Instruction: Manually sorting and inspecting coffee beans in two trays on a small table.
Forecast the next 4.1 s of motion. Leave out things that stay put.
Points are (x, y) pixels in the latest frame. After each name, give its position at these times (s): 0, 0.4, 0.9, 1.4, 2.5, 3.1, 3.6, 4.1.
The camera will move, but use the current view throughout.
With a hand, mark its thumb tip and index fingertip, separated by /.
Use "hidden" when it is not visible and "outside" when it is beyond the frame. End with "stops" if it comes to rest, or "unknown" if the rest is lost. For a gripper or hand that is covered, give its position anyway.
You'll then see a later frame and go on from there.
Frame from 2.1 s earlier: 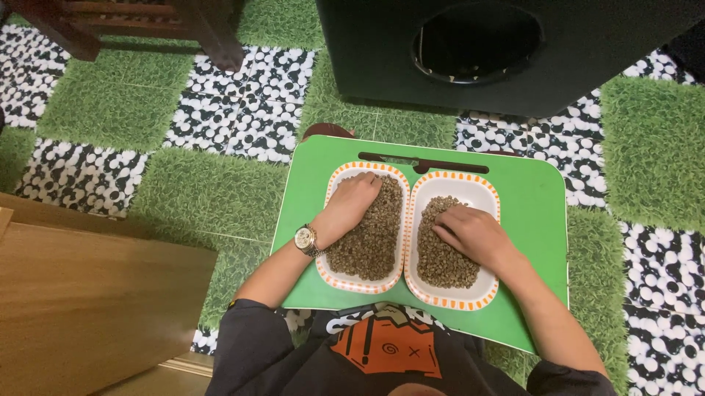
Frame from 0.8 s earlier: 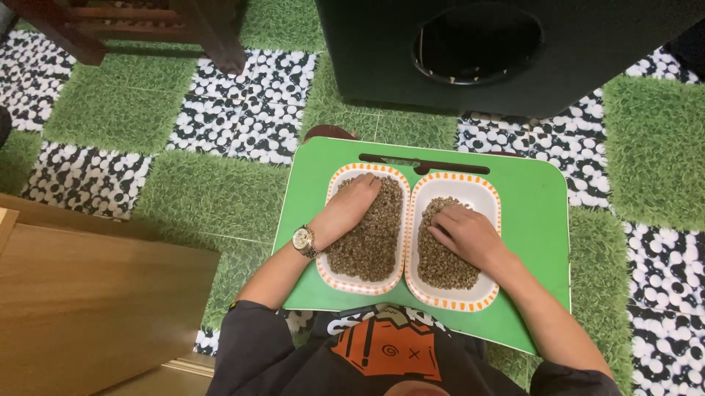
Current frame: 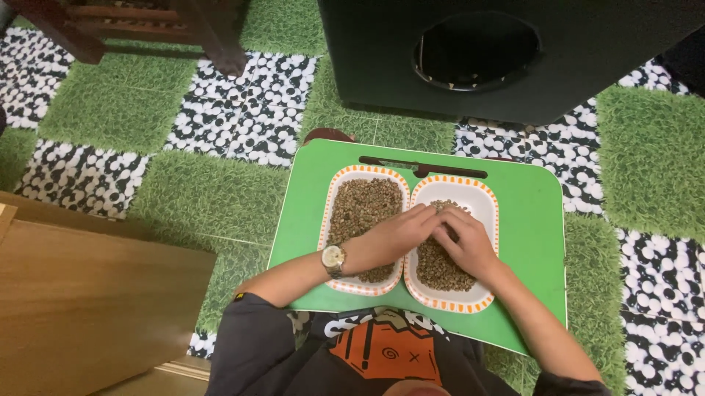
left hand: (426, 226)/(430, 228) (433, 213)/(440, 219) (427, 209)/(438, 212) (436, 207)/(438, 212) (429, 220)/(451, 210) (426, 223)/(451, 209) (420, 224)/(448, 214) (371, 199)/(374, 191)
right hand: (432, 227)/(431, 226) (447, 226)/(446, 223) (448, 221)/(447, 217) (447, 224)/(449, 218) (453, 220)/(448, 223) (447, 223)/(445, 223) stops

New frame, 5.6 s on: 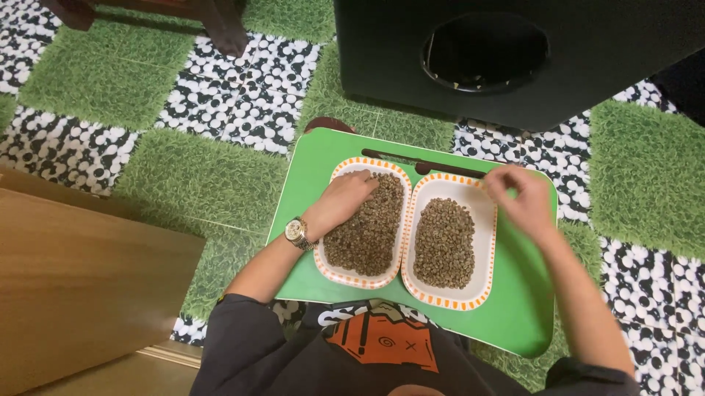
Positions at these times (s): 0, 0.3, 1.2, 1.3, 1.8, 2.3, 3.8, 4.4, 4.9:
left hand: (369, 198)/(372, 187) (369, 199)/(371, 189) (368, 192)/(363, 189) (368, 193)/(364, 190) (372, 197)/(373, 190) (377, 196)/(369, 193) (418, 209)/(416, 207) (419, 209)/(416, 208) (426, 214)/(414, 212)
right hand: (489, 180)/(489, 176) (458, 201)/(458, 196) (428, 216)/(428, 211) (428, 214)/(429, 209) (432, 215)/(434, 210) (429, 217)/(431, 212) (427, 218)/(427, 217) stops

